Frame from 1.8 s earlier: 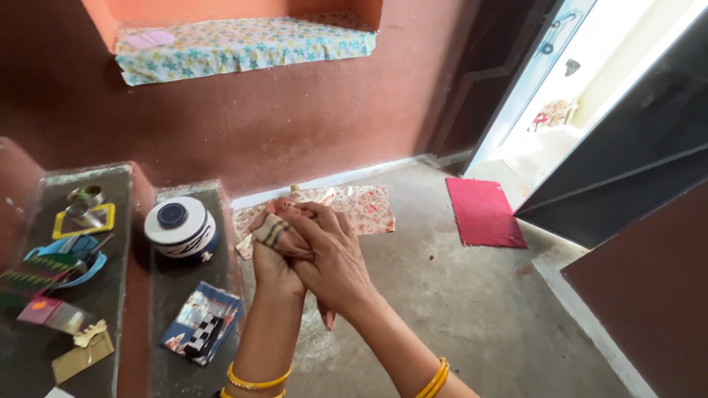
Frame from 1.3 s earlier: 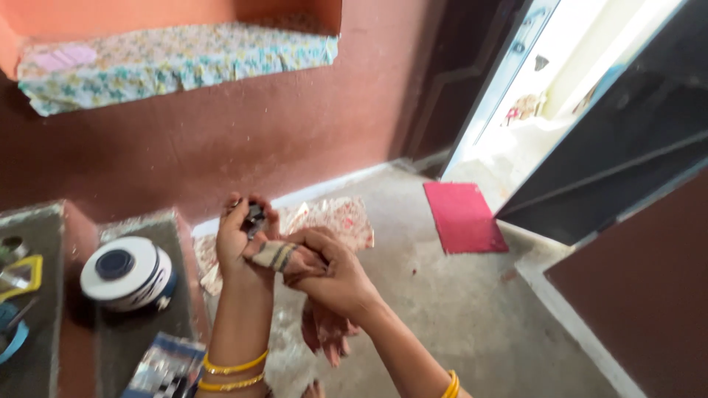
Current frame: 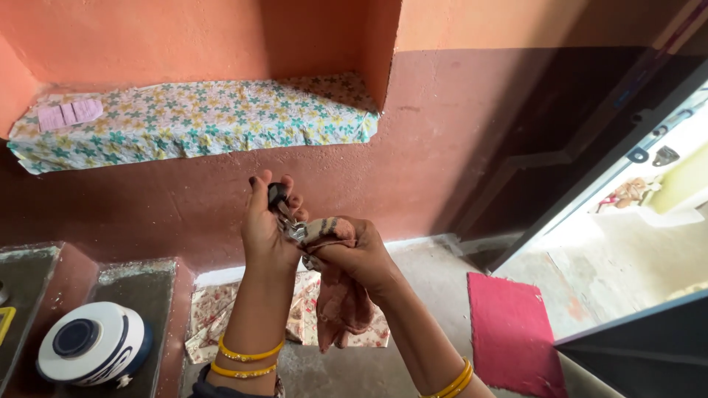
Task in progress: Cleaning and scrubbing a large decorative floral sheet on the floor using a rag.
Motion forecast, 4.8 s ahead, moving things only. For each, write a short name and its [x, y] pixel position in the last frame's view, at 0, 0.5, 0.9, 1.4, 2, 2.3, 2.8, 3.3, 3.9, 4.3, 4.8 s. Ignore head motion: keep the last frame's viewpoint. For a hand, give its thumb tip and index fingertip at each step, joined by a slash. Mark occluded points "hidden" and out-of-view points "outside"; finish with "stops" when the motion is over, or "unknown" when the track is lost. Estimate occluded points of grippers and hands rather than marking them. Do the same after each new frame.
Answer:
pinkish-brown striped rag: [337, 271] [325, 162] [305, 75] [271, 28] outside outside outside outside outside stops
bunch of keys: [284, 212] [287, 133] [274, 37] outside outside outside outside outside outside outside outside
left hand: [254, 180]/[268, 173] [260, 117]/[263, 114] [272, 24]/[278, 37] outside outside outside outside outside outside outside outside
right hand: [317, 249]/[310, 242] [319, 135]/[312, 130] [295, 49]/[291, 44] outside outside outside outside outside outside outside outside

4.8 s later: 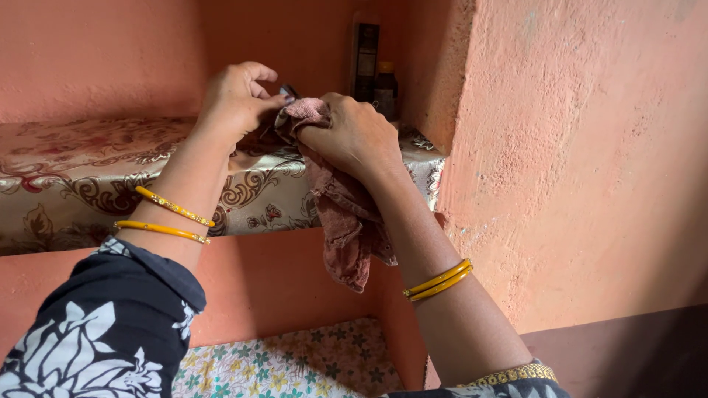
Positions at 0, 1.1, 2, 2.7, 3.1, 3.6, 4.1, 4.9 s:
pinkish-brown striped rag: [337, 193] [296, 203] outside outside outside hidden hidden hidden
left hand: [284, 99]/[278, 82] [208, 187]/[213, 167] outside outside outside unknown
right hand: [309, 137]/[325, 115] [292, 158]/[302, 114] outside outside outside unknown

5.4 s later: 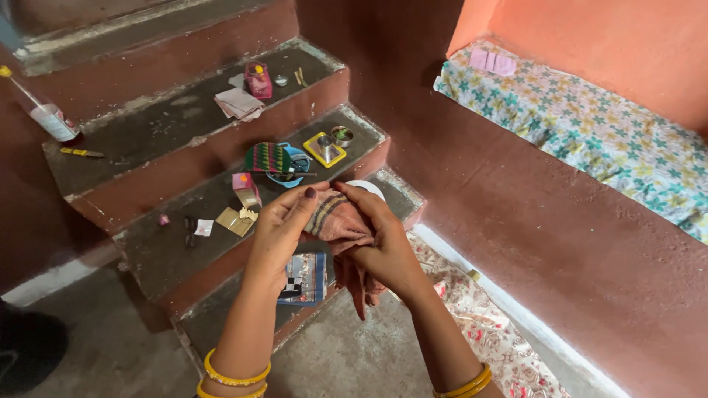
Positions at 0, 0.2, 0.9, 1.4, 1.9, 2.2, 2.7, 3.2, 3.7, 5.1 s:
pinkish-brown striped rag: [343, 230] [309, 224] [251, 221] [268, 259] [287, 304] [300, 313] [310, 318] [307, 332] [309, 332] [316, 174]
folded blue floral sheet bundled with checkered cloth: [302, 279] [302, 279] [302, 279] [302, 279] [302, 279] [302, 279] [302, 279] [306, 311] [307, 314] [305, 179]
left hand: [312, 192]/[328, 187] [280, 187]/[300, 186] [228, 184]/[252, 189] [253, 236]/[267, 238] [269, 295]/[278, 299] [286, 326]/[279, 320] [298, 339]/[263, 330] [294, 333]/[276, 334] [292, 328]/[286, 322] [301, 167]/[311, 150]
right hand: [346, 247]/[339, 185] [311, 243]/[308, 183] [246, 238]/[258, 189] [266, 270]/[274, 233] [287, 313]/[293, 280] [297, 324]/[307, 299] [308, 331]/[322, 306] [310, 346]/[315, 321] [311, 345]/[317, 319] [309, 198]/[335, 162]

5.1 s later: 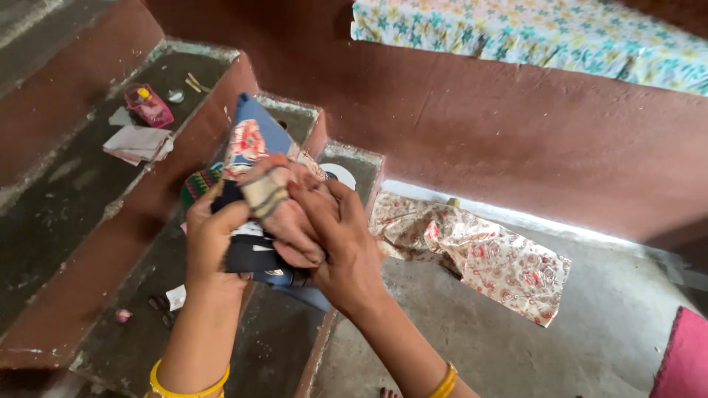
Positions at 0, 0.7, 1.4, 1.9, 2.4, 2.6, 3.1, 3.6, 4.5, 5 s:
pinkish-brown striped rag: [282, 208] [373, 288] [437, 271] [477, 275] [540, 169] [539, 231] [546, 230] [528, 240] [541, 219] [475, 295]
folded blue floral sheet bundled with checkered cloth: [260, 210] [305, 183] [390, 192] [452, 221] [488, 305] [498, 298] [486, 212] [486, 219] [455, 199] [437, 159]
left hand: [255, 204]/[255, 177] [286, 166]/[286, 144] [360, 180]/[358, 150] [435, 215]/[445, 166] [449, 278]/[492, 238] [471, 268]/[508, 225] [504, 197]/[452, 141] [517, 234]/[516, 187] [440, 185]/[444, 148] [406, 147]/[405, 122]
right hand: [286, 241]/[299, 184] [391, 236]/[399, 218] [454, 213]/[459, 184] [488, 208]/[489, 172] [627, 206]/[552, 190] [527, 293]/[470, 227] [554, 274]/[503, 194] [505, 243]/[516, 200] [545, 186]/[567, 156] [479, 262]/[483, 228]

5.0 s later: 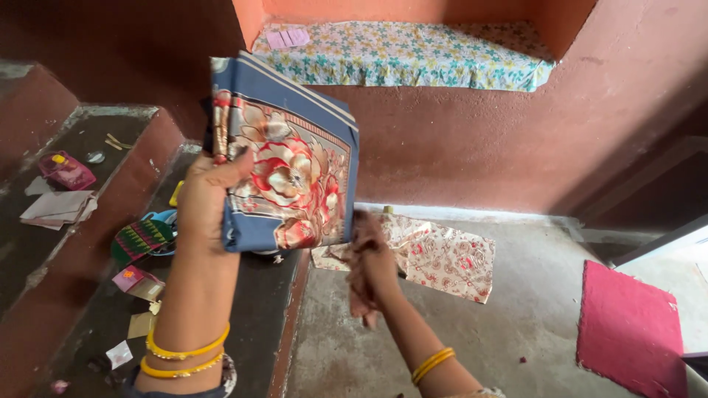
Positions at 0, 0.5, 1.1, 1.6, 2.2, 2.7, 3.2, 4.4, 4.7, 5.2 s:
pinkish-brown striped rag: [365, 265] [305, 148] [355, 158] [386, 161] [403, 179] [412, 278] [358, 203] [372, 124] [401, 177] [440, 249]
folded blue floral sheet bundled with checkered cloth: [284, 160] [298, 240] [299, 180] [292, 165] [293, 192] [292, 256] [304, 174] [344, 206] [354, 174] [360, 156]
left hand: [247, 154]/[244, 136] [304, 177]/[304, 141] [285, 169]/[287, 124] [279, 151]/[274, 121] [274, 179]/[282, 127] [278, 242]/[317, 194] [282, 150]/[276, 148] [330, 207]/[338, 156] [342, 187]/[348, 114] [335, 155]/[337, 103]
right hand: [365, 238]/[358, 210] [299, 180]/[308, 134] [351, 177]/[347, 146] [390, 160]/[396, 131] [416, 159]/[424, 128] [346, 267]/[337, 208] [344, 195]/[352, 170] [375, 150]/[381, 104] [392, 188]/[399, 159] [463, 186]/[423, 182]

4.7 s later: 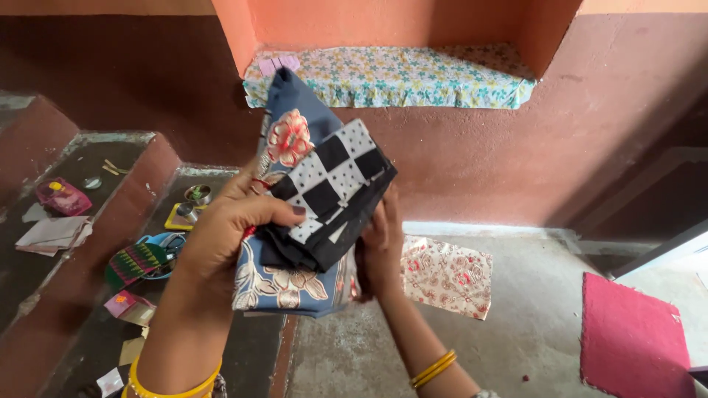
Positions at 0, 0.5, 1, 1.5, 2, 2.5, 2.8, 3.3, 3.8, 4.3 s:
pinkish-brown striped rag: [365, 204] [413, 272] [474, 203] [468, 129] outside outside outside outside outside outside
folded blue floral sheet bundled with checkered cloth: [310, 205] [327, 184] [368, 147] [367, 70] outside outside outside outside outside outside
left hand: [295, 218]/[305, 148] [292, 187]/[297, 137] [310, 149]/[307, 121] [305, 60]/[307, 43] outside outside outside outside outside outside
right hand: [363, 213]/[369, 185] [432, 209]/[397, 205] [456, 162]/[441, 135] [470, 66]/[451, 45] outside outside outside outside outside outside

